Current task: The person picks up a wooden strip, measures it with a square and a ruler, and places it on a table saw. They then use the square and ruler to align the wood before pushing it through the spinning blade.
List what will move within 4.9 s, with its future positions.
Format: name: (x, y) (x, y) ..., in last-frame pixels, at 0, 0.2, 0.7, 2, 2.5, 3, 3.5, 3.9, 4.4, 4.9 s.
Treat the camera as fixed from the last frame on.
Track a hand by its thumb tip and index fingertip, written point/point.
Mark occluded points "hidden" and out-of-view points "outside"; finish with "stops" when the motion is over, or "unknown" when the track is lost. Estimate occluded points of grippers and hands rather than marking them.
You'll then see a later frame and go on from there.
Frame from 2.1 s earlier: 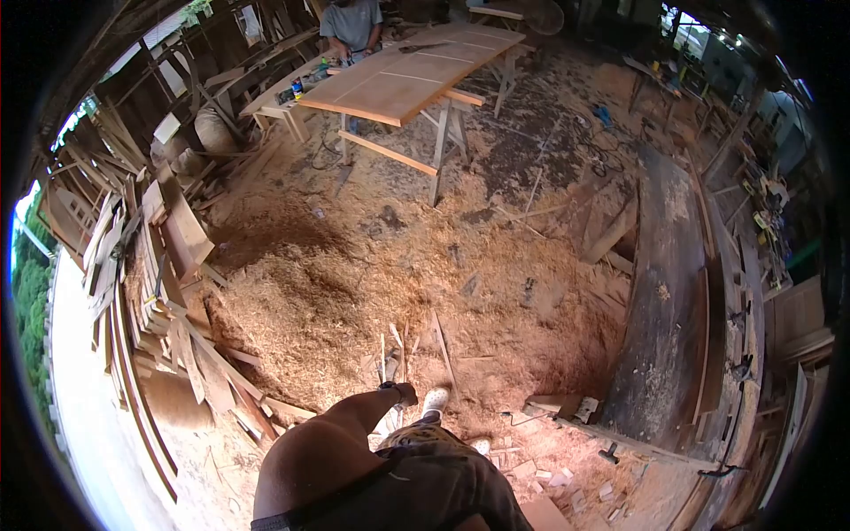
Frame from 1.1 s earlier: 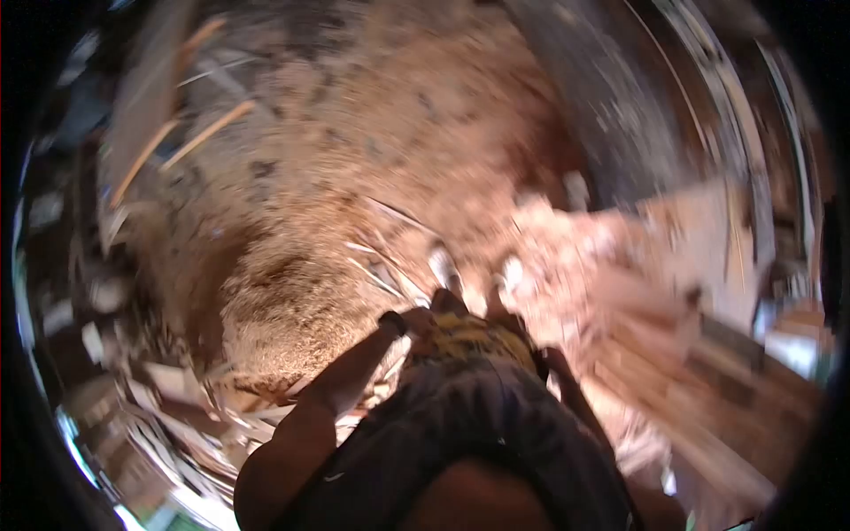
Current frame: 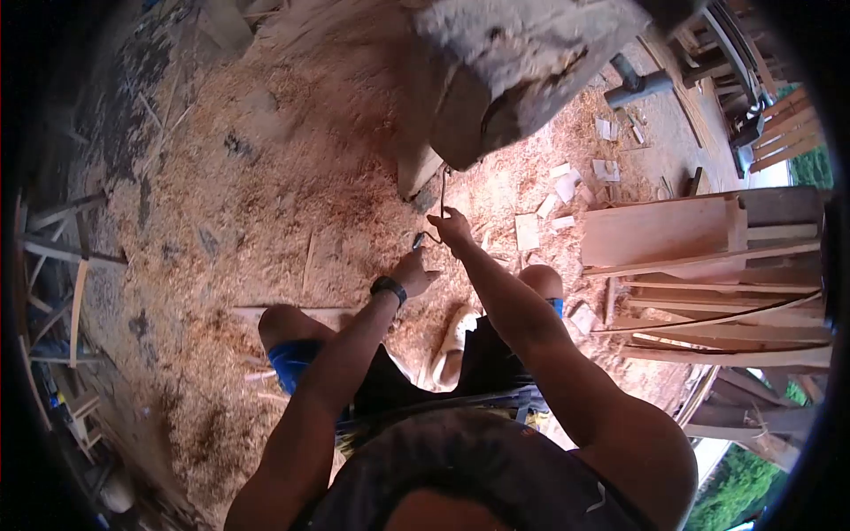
bent metal crank handle: (440, 228) (432, 216) (415, 221) (411, 228) (442, 241) (455, 247) (455, 249) (454, 248) (455, 247) (455, 238)
metal pipe T-handle of the vise: (637, 88) (637, 88) (637, 88) (637, 88) (643, 87) (640, 78) (633, 69) (627, 63) (622, 57) (618, 59)
left hand: (438, 273)/(423, 251) (440, 263)/(422, 242) (433, 259)/(437, 268) (431, 290)/(423, 292) (413, 277)/(408, 295) (415, 278)/(414, 295) (416, 272)/(417, 287) (413, 272)/(418, 284) (417, 271)/(420, 283) (419, 270)/(422, 269)
right hand: (430, 218)/(446, 208) (422, 217)/(420, 220) (398, 212)/(405, 216) (391, 230)/(396, 232) (674, 75)/(665, 69) (690, 61)/(660, 64) (638, 99)/(629, 88) (670, 96)/(643, 66) (642, 61)/(640, 62) (614, 64)/(603, 56)

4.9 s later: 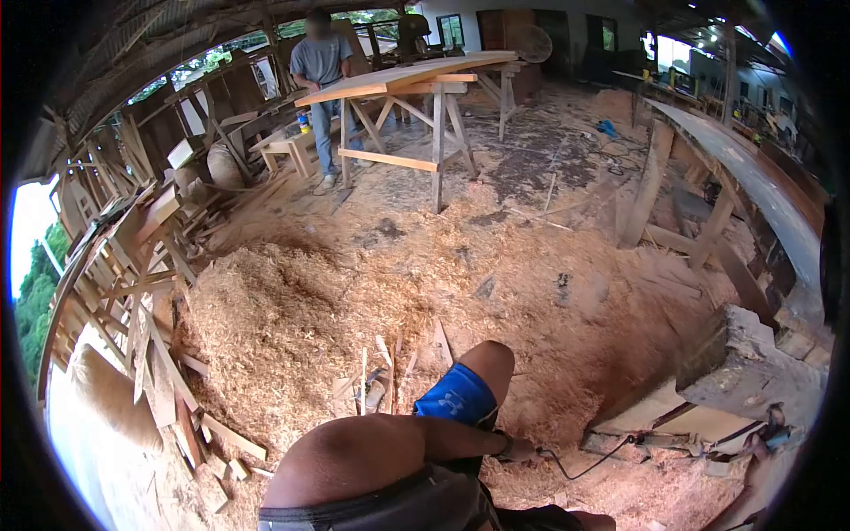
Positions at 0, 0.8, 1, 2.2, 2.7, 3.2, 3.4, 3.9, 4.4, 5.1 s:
bent metal crank handle: (579, 475) (579, 476) (581, 475) (580, 475) (580, 476) (580, 477) (561, 472) (581, 466) (570, 452) (563, 454)
left hand: (540, 463)/(539, 466) (544, 463)/(523, 464) (543, 464)/(522, 465) (540, 463)/(521, 469) (542, 466)/(523, 470) (538, 469)/(525, 470) (535, 472)/(524, 471) (527, 474)/(524, 465) (531, 490)/(514, 494) (525, 484)/(513, 490)
right hand: (770, 432)/(769, 424) (781, 437)/(779, 425) (779, 434)/(785, 421) (771, 456)/(779, 454) (763, 457)/(776, 449) unknown

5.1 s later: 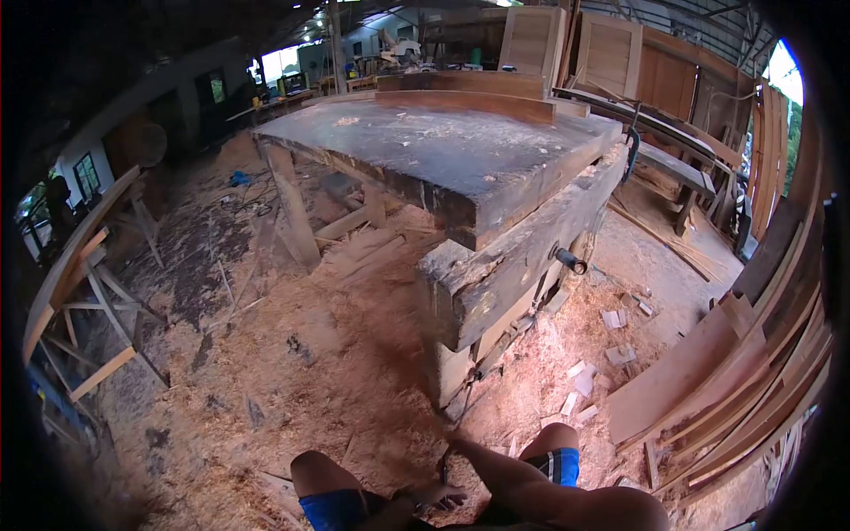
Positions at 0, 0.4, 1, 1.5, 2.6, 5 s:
bent metal crank handle: (450, 441) (476, 437) (468, 432) (439, 433) (429, 423) (433, 425)
left hand: (463, 487)/(466, 496) (454, 490)/(447, 498) (453, 490)/(446, 497) (452, 494)/(445, 500) (421, 463)/(394, 458) (449, 475)/(444, 474)
right hand: (442, 429)/(441, 434) (476, 440)/(480, 448) (458, 437)/(455, 440) (418, 423)/(419, 429) (579, 256)/(568, 266) (583, 240)/(562, 253)

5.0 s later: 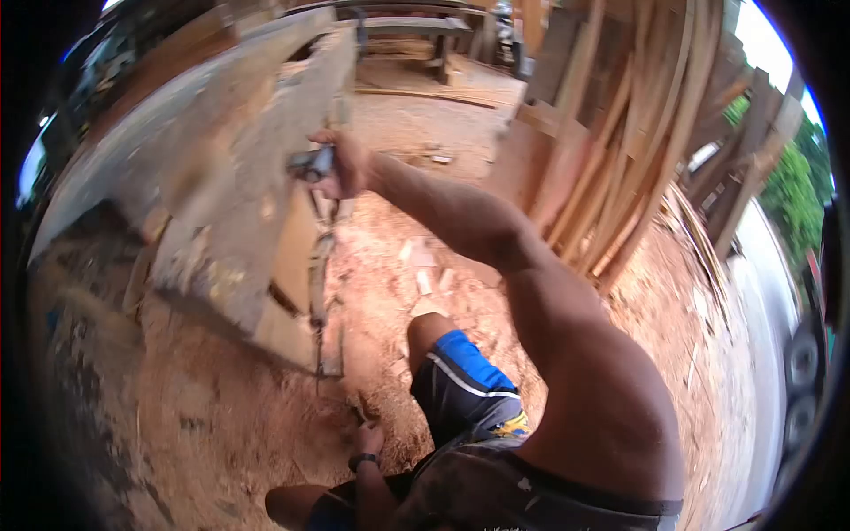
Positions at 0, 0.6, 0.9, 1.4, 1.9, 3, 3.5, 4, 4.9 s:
bent metal crank handle: (325, 396) (344, 408) stops
metal pipe T-handle of the vise: (316, 165) (341, 175) (351, 175) hidden hidden hidden hidden hidden (318, 161)
left hand: (382, 421)/(378, 423) (399, 439)/(391, 441) (349, 493)/(349, 496) outside outside unknown
right hand: (310, 135)/(295, 162) (306, 142)/(307, 171) (315, 185)/(330, 156) (325, 192)/(315, 167) (322, 179)/(309, 178) (267, 255)/(279, 218) outside/(593, 525) (711, 408)/(704, 400) (607, 242)/(609, 237)

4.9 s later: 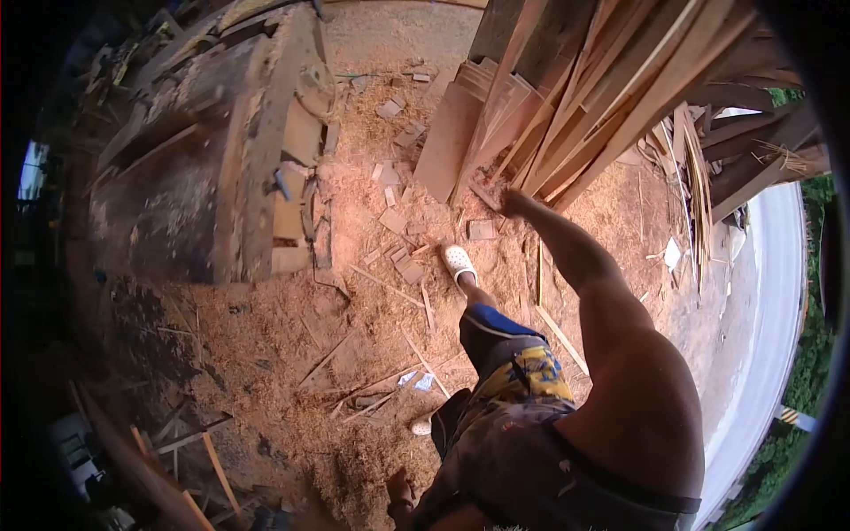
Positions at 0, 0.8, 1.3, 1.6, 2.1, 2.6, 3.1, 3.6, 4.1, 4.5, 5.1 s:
try square with yellow handle: hidden hidden hidden hidden (427, 377) (349, 329) (515, 345) (627, 411) (650, 418) (648, 411) (643, 408)
short grooved wooden board: (445, 143) (445, 143) (443, 132) (442, 131) (420, 141) (448, 189) (541, 331) (612, 384) (640, 388) (641, 390) (648, 395)
left hand: (404, 467)/(408, 470) (413, 395)/(415, 404) (431, 375)/(438, 385) (403, 357)/(406, 365) (433, 378)/(428, 380) (367, 338)/(355, 338) (535, 359)/(534, 331) (633, 421)/(636, 401) (651, 427)/(661, 406) (652, 421)/(656, 399) (647, 419)/(651, 395)
right hand: (494, 214)/(504, 206) (427, 117)/(439, 100) (440, 96)/(450, 78) (430, 99)/(446, 81) (417, 129)/(425, 123) (455, 200)/(466, 194) (552, 407)/(558, 394) (597, 455)/(616, 434) (608, 452)/(626, 433) (613, 447)/(625, 430) (614, 446)/(625, 427)

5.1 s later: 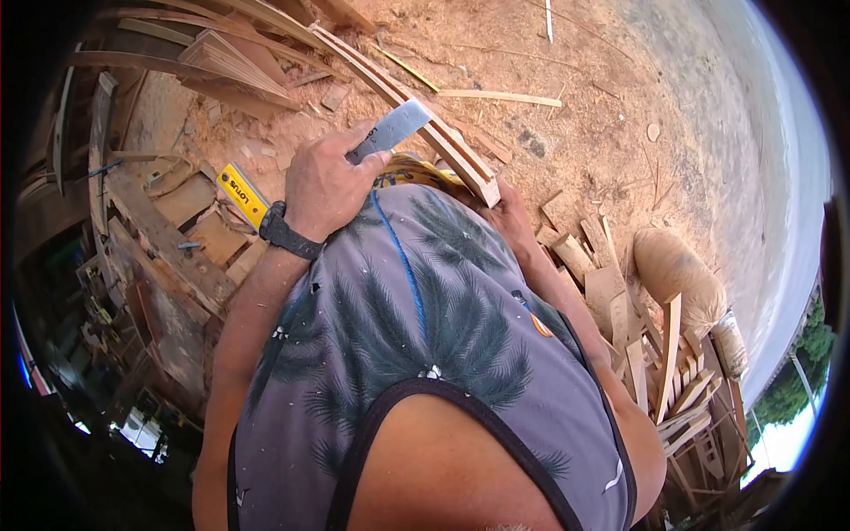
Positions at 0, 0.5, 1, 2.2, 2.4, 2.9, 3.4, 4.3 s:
try square with yellow handle: (345, 159) (345, 161) (343, 162) (189, 268) (196, 275) (215, 288) (192, 281) (181, 365)
short grooved wooden board: (414, 113) (420, 116) (415, 112) (163, 167) (182, 136) (205, 92) (154, 100) hidden
long wooden strip: (147, 310) (147, 310) (147, 310) (147, 310) (147, 310) (147, 310) (147, 310) (181, 337)
left hand: (383, 157)/(369, 124) (384, 159)/(370, 126) (380, 159)/(366, 131) (190, 255)/(191, 254) (193, 265)/(199, 267) (204, 270)/(222, 285) (180, 268)/(200, 277) (173, 358)/(179, 359)
right hand: (461, 201)/(467, 163) (461, 201)/(469, 161) (458, 200)/(467, 161) (239, 115)/(229, 113) (233, 88)/(228, 90) (233, 53)/(230, 49) (177, 180)/(177, 174) (168, 308)/(164, 308)

